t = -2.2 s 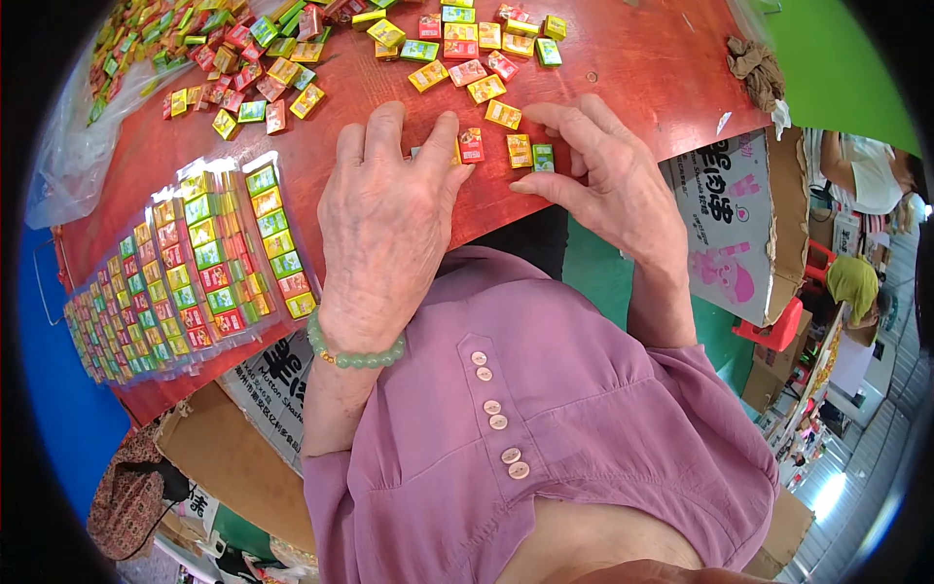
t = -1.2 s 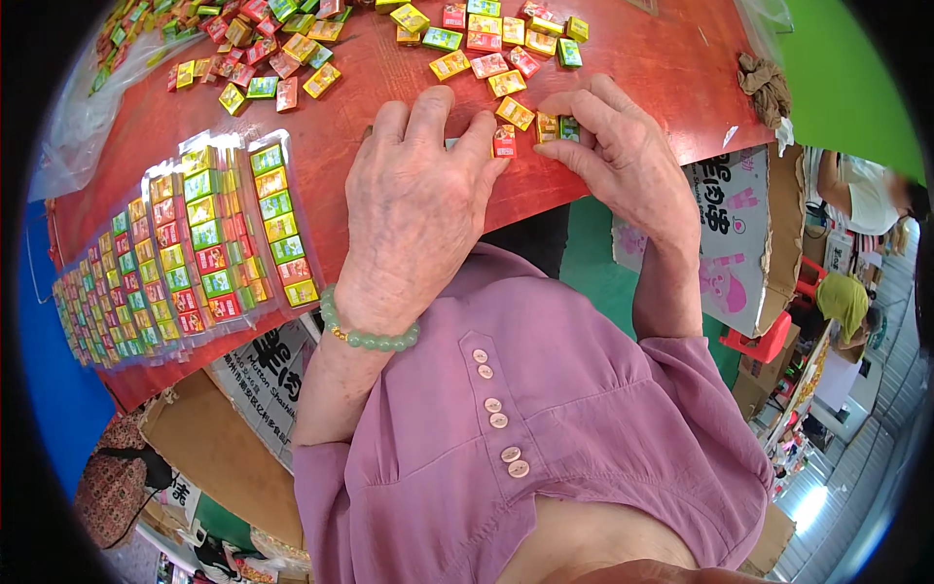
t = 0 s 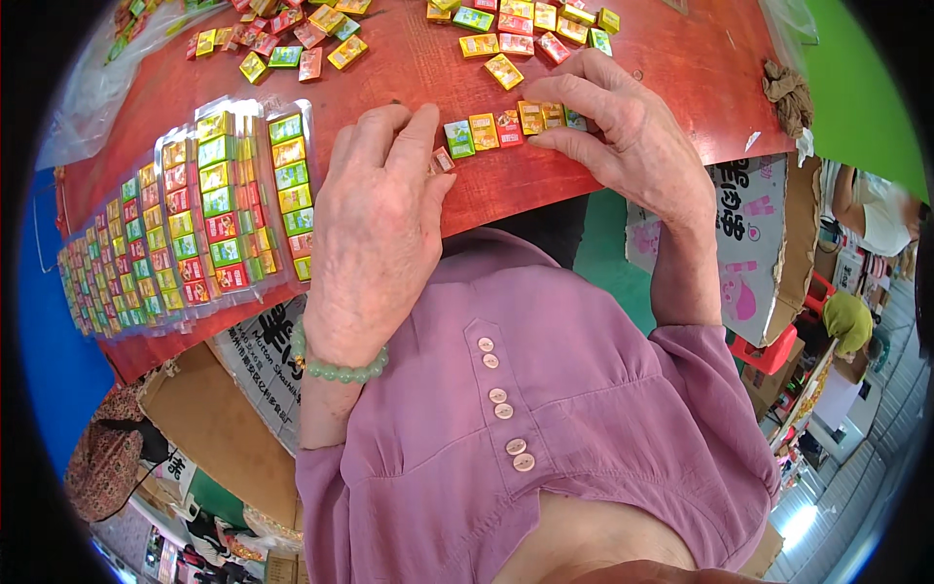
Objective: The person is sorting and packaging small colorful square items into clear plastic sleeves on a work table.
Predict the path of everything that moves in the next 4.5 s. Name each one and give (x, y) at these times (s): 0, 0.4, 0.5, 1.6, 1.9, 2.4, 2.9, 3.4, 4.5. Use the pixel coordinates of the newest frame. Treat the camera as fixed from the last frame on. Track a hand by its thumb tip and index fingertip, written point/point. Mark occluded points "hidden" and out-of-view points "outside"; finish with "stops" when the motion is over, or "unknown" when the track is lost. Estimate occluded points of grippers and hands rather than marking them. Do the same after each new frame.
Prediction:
left hand: (434, 178)/(428, 106) (420, 157)/(438, 113) (418, 156)/(432, 113) (458, 170)/(438, 114) (460, 170)/(442, 116) (459, 172)/(442, 123) (460, 164)/(454, 99) (432, 160)/(437, 109) (418, 174)/(408, 134)

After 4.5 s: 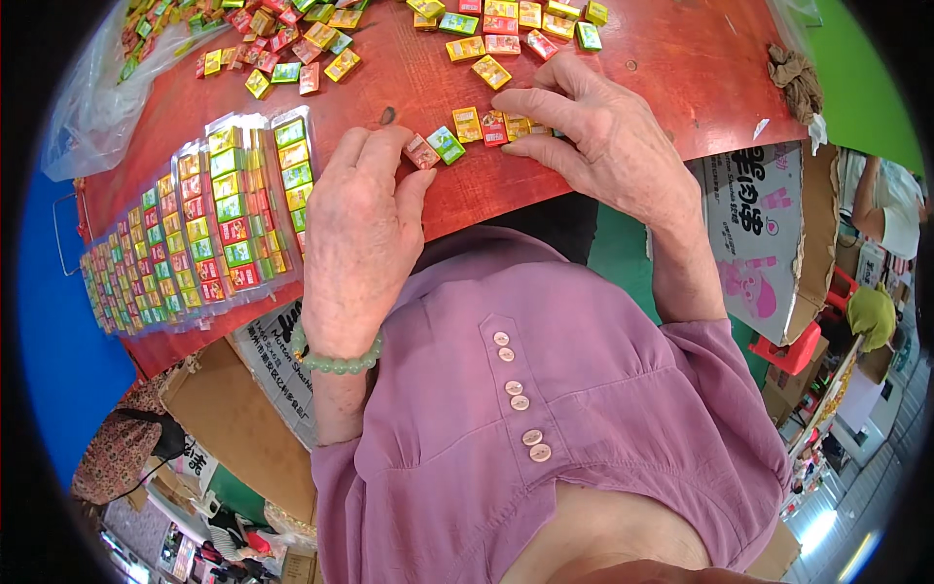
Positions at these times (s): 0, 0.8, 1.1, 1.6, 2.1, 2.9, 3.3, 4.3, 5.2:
row of small colorful boxes: (489, 128) (490, 132) (493, 133) outside outside outside outside outside outside
left hand: (418, 175)/(407, 138) (461, 163)/(457, 114) (456, 160)/(455, 121) (553, 17)/outside outside outside outside (614, 5)/outside (553, 113)/(526, 47)
right hand: (518, 148)/(506, 102) (513, 147)/(500, 102) (505, 151)/(496, 114) (595, 32)/(597, 4) outside outside (626, 24)/outside outside outside

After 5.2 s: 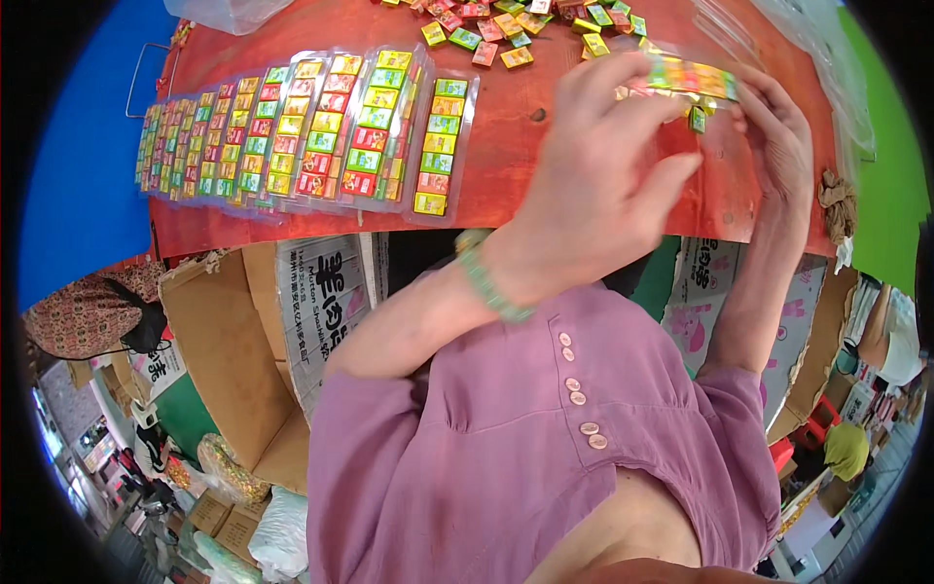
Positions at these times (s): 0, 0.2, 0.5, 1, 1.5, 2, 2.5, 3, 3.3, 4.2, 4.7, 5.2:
row of small colorful boxes: (680, 77) (566, 101) (463, 137) (440, 142) (440, 137) (455, 124) stops
clear plastic sleeve: (680, 77) (566, 100) (464, 136) (441, 141) (441, 137) (455, 124) stops
left hand: (675, 165)/(675, 112) (555, 272)/(552, 216) (488, 337)/(477, 277) (450, 322)/(443, 271) (432, 288)/(430, 224) (434, 289)/(426, 226) (558, 281)/(568, 236) (611, 160)/(610, 105) (624, 154)/(602, 124) (610, 139)/(614, 108) (609, 135)/(616, 98) (578, 164)/(575, 123)
right hand: (741, 86)/(733, 67) (641, 53)/(630, 41) (491, 46)/(490, 45) (451, 66)/(453, 59) (436, 66)/(452, 63) (534, 70)/(537, 53) (661, 89)/(657, 68) (672, 116)/(672, 93) (664, 104)/(653, 76) (645, 122)/(633, 98) (640, 130)/(636, 101) (642, 166)/(667, 147)

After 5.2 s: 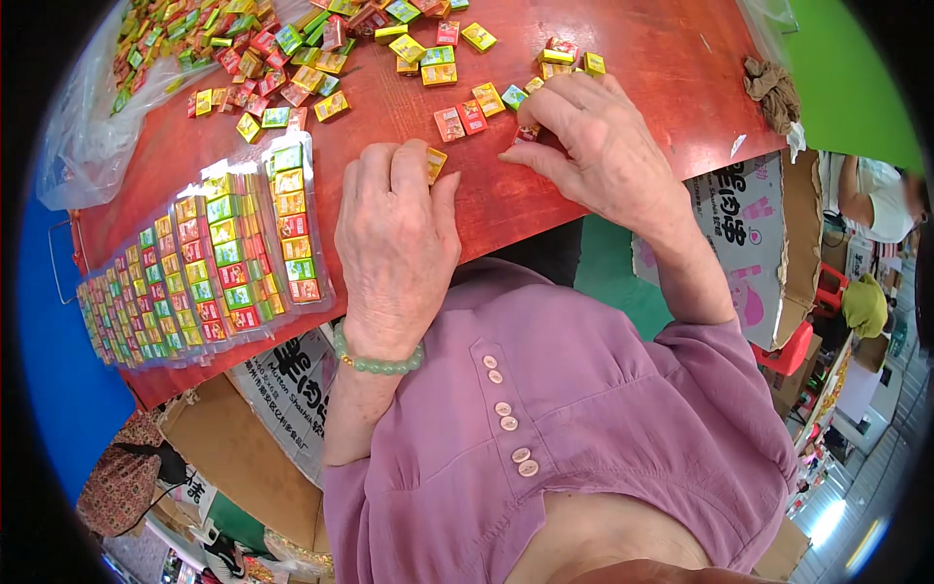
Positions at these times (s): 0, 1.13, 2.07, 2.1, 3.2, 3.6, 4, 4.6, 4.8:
row of small colorful boxes: (479, 111) (477, 109) (486, 140) (488, 144) (493, 175) (498, 173) (501, 170) (585, 17) outside
left hand: (445, 185)/(420, 148) (442, 153)/(417, 112) (472, 173)/(461, 138) (474, 178)/(463, 141) (473, 207)/(463, 163) (477, 204)/(466, 156) (479, 199)/(475, 154) (549, 32)/(541, 10) outside
right hand: (517, 155)/(536, 122) (534, 114)/(497, 70) (519, 147)/(501, 114) (518, 152)/(502, 119) (526, 81)/(521, 56) (553, 161)/(545, 124) (527, 190)/(514, 145) (593, 41)/(589, 12) outside

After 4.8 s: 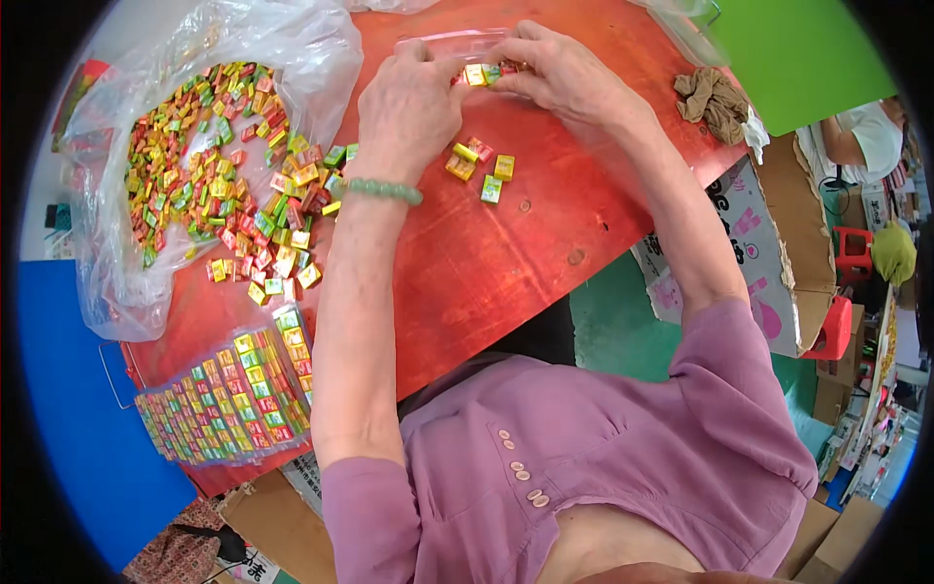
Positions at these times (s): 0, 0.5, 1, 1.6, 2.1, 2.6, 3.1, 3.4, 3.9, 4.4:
row of small colorful boxes: (474, 74) (486, 68) (480, 69) hidden hidden (379, 227) (323, 379) (312, 365) (313, 369) (305, 369)
clear plastic sleeve: (474, 76) (481, 66) (477, 68) (474, 69) (426, 136) (367, 241) (316, 385) (307, 369) stops
left hand: (465, 88)/(455, 72) (480, 81)/(467, 66) (465, 76)/(457, 70) (479, 99)/(470, 78) (521, 123)/(507, 98) (486, 429)/(473, 400) (438, 449)/(421, 423) (440, 445)/(422, 418) (405, 442)/(396, 417) (395, 443)/(385, 414)
right hand: (499, 83)/(491, 62) (510, 75)/(503, 56) (505, 105)/(495, 53) (491, 130)/(477, 65) (545, 94)/(523, 66) (426, 213)/(371, 178) (343, 355)/(313, 382) (342, 330)/(313, 352) (340, 360)/(308, 320) (349, 397)/(305, 352)

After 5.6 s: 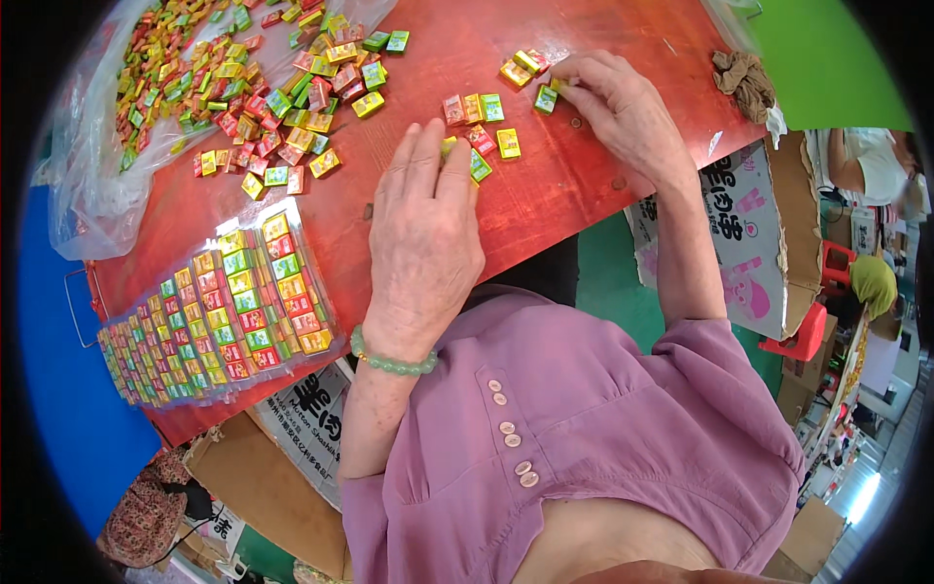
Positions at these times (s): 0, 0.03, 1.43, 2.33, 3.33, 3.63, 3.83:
row of small colorful boxes: (485, 149) (486, 150) (481, 156) (493, 147) (465, 148) (472, 135) (477, 140)
left hand: (456, 189)/(442, 141) (464, 188)/(452, 142) (446, 220)/(418, 184) (482, 187)/(464, 163) (439, 174)/(417, 136) (453, 162)/(439, 127) (460, 165)/(452, 135)
right hand: (570, 87)/(562, 67) (568, 91)/(559, 71) (544, 123)/(542, 83) (521, 165)/(505, 124) (487, 166)/(476, 127) (496, 149)/(484, 112) (506, 147)/(496, 117)

